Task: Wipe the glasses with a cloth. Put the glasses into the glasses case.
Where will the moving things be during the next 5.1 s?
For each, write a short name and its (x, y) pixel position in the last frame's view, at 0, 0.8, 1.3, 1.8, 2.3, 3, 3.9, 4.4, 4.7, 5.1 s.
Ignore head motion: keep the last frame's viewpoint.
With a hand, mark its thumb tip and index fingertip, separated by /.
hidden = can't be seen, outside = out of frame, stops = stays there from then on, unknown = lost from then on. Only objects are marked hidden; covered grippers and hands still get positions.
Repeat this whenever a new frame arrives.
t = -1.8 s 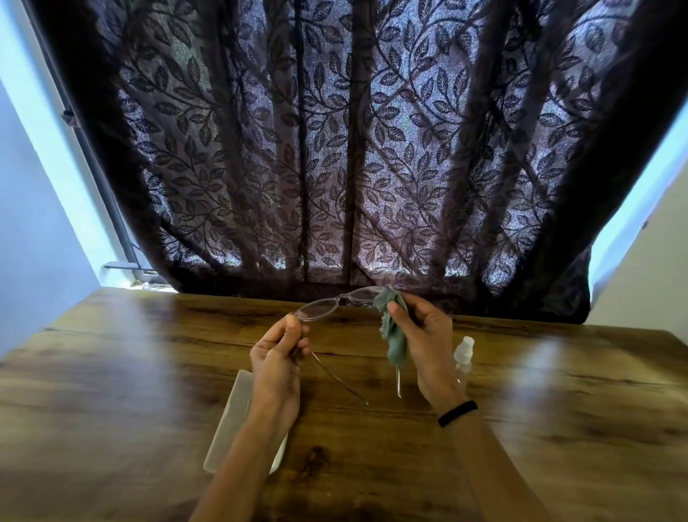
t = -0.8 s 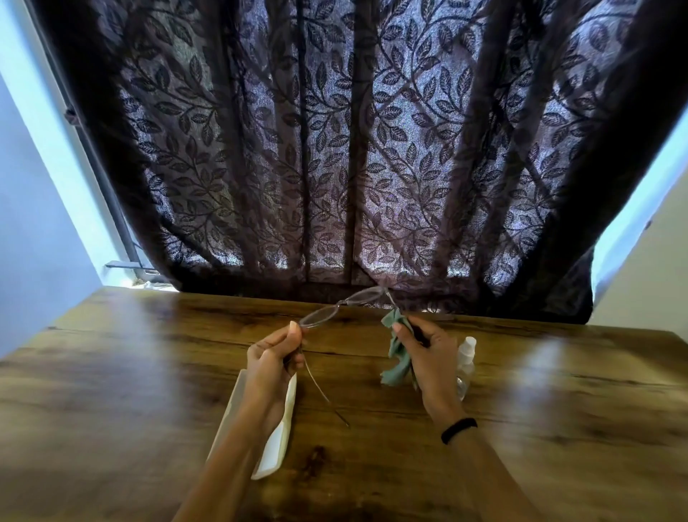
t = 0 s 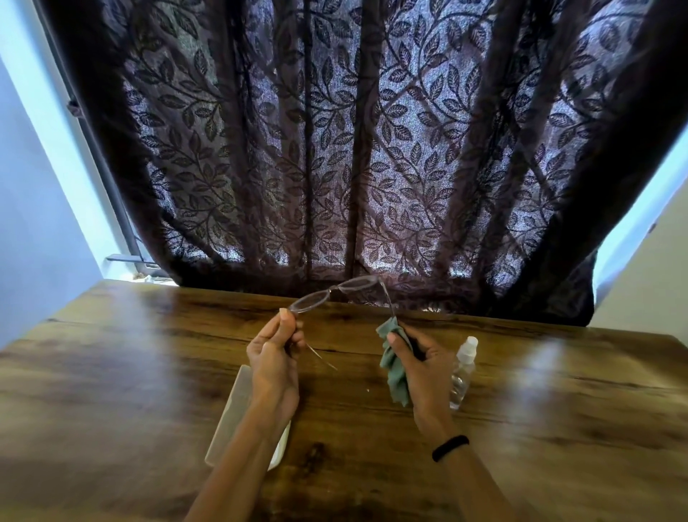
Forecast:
clear-framed eyeglasses: (334, 287) (347, 291) (355, 301) (346, 307) (329, 288) (349, 304) (325, 291) (334, 298) (352, 310) (361, 370)
green cleaning cloth: (394, 361) (364, 353) (340, 349) (348, 373) (374, 405) (343, 390) (402, 412) stops
left hand: (290, 309)/(299, 311) (318, 322)/(325, 322) (333, 332)/(343, 335) (328, 324)/(332, 330) (307, 313)/(314, 318) (323, 324)/(329, 331) (288, 309)/(299, 320) (295, 314)/(306, 321) (304, 324)/(314, 333) (312, 360)/(324, 355)
right hand: (391, 336)/(392, 325) (361, 330)/(358, 328) (336, 344)/(338, 337) (332, 360)/(325, 348) (359, 382)/(353, 374) (327, 355)/(321, 347) (386, 385)/(385, 374) (402, 380)/(399, 367) (417, 332)/(409, 320) (424, 323)/(410, 329)

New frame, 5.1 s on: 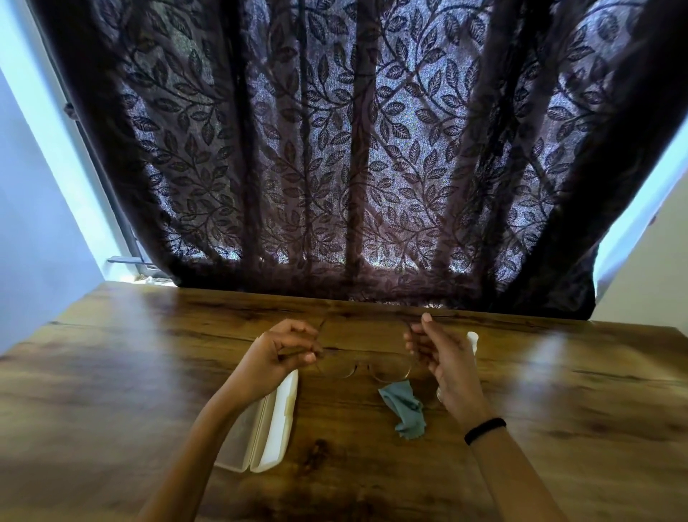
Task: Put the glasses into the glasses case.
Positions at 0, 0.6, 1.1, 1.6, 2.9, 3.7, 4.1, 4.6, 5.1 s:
clear-framed eyeglasses: (361, 367) (354, 373) (345, 354) (353, 350) (303, 361) (280, 408) (288, 411) (284, 413) (281, 413)
left hand: (313, 358)/(324, 353) (313, 362)/(316, 337) (316, 353)/(319, 330) (314, 351)/(318, 329) (271, 398)/(276, 381) (264, 430)/(267, 421) (263, 429)/(266, 414) (263, 457)/(271, 427) (272, 470)/(270, 443)
right hand: (423, 320)/(410, 325) (400, 336)/(400, 325) (365, 355)/(360, 335) (400, 353)/(397, 338) (334, 329)/(326, 318) (285, 356)/(288, 358) (291, 363)/(297, 366) (297, 370)/(302, 373) (311, 374)/(307, 374)

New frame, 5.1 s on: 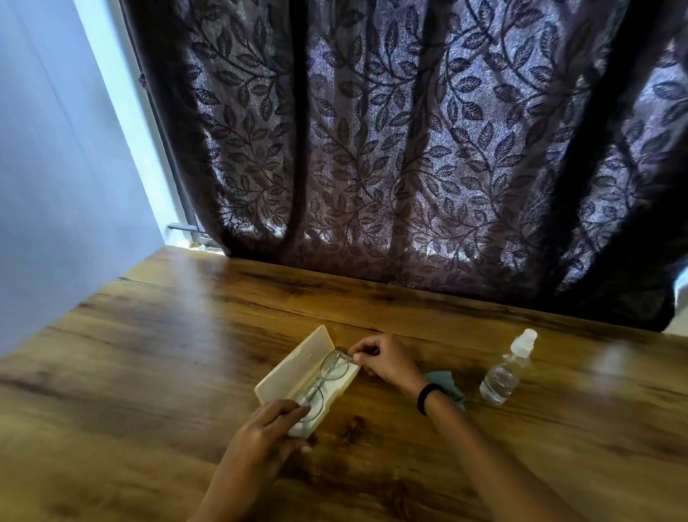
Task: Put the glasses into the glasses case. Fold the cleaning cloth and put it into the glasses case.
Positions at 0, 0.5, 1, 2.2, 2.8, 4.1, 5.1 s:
clear-framed eyeglasses: (321, 385) (324, 389) (325, 388) (345, 380) stops
green cleaning cloth: (445, 389) (445, 389) (445, 389) (454, 398) (454, 401) (464, 382) (445, 335)
left hand: (313, 437)/(311, 411) (306, 459)/(314, 419) (312, 455)/(318, 419) (440, 378)/(441, 367) (434, 368)/(441, 360) (451, 360)/(452, 348) (388, 298)/(392, 291)
right hand: (353, 352)/(348, 352) (351, 363)/(349, 360) (353, 356)/(347, 353) (453, 389)/(454, 376) (449, 367)/(449, 366) (448, 342)/(446, 347) (488, 314)/(485, 317)

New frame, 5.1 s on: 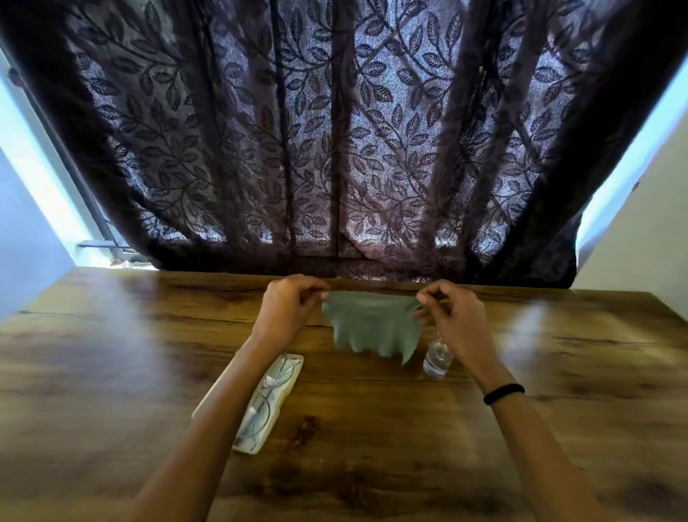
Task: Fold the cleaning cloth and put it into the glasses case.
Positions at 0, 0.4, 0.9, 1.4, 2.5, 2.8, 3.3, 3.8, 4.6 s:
green cleaning cloth: (372, 323) (371, 385) (371, 383) (367, 376) (371, 374) (365, 371) (367, 368) (355, 367) (347, 369)
left hand: (324, 293)/(328, 285) (332, 399)/(343, 391) (336, 366)/(341, 362) (337, 351)/(346, 334) (332, 378)/(345, 354) (332, 356)/(342, 343) (376, 391)/(378, 365) (384, 405)/(378, 364) (340, 347)/(339, 339)
right hand: (419, 295)/(416, 298) (414, 404)/(407, 402) (407, 368)/(409, 377) (405, 361)/(398, 356) (412, 386)/(397, 364) (403, 365)/(393, 355) (402, 368)/(390, 352) (375, 359)/(379, 352) (360, 349)/(371, 359)

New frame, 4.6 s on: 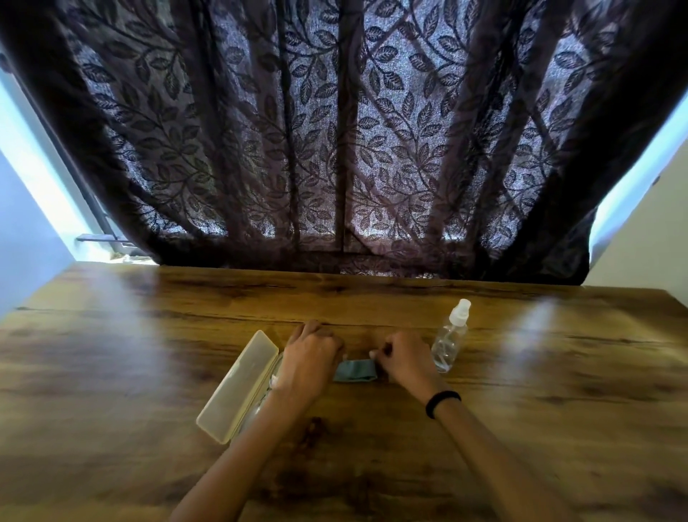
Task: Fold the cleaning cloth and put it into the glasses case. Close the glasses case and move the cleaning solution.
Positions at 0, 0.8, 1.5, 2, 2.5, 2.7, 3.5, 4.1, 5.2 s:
green cleaning cloth: (355, 370) (330, 348) (273, 389) (275, 393) (275, 393) hidden hidden hidden hidden
translucent white glasses case: (246, 389) (246, 389) (246, 389) (255, 398) (267, 403) (268, 404) (290, 387) (295, 354) (292, 355)
left hand: (348, 347)/(346, 339) (327, 360)/(319, 337) (270, 386)/(263, 364) (244, 356)/(258, 361) (278, 369)/(283, 356) (297, 382)/(283, 356) (315, 376)/(287, 342) (321, 344)/(290, 318) (445, 342)/(429, 310)
right hand: (368, 349)/(379, 359) (339, 329)/(342, 323) (279, 357)/(279, 353) (300, 375)/(310, 352) (299, 379)/(303, 362) (303, 371)/(301, 359) (305, 349)/(312, 343) (311, 335)/(309, 334) (446, 298)/(448, 290)

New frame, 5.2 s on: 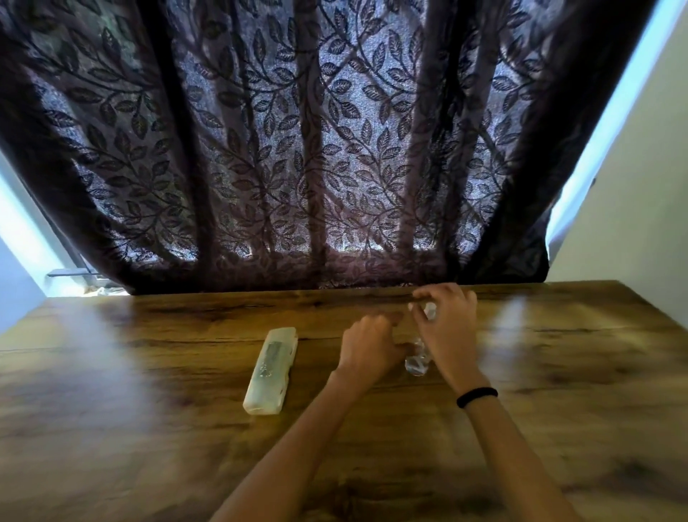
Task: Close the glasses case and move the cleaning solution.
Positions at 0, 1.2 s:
small clear spray bottle: (421, 341) (304, 305)
left hand: (416, 345)/(400, 315) (306, 297)/(294, 296)
right hand: (413, 303)/(415, 295) (302, 293)/(300, 266)

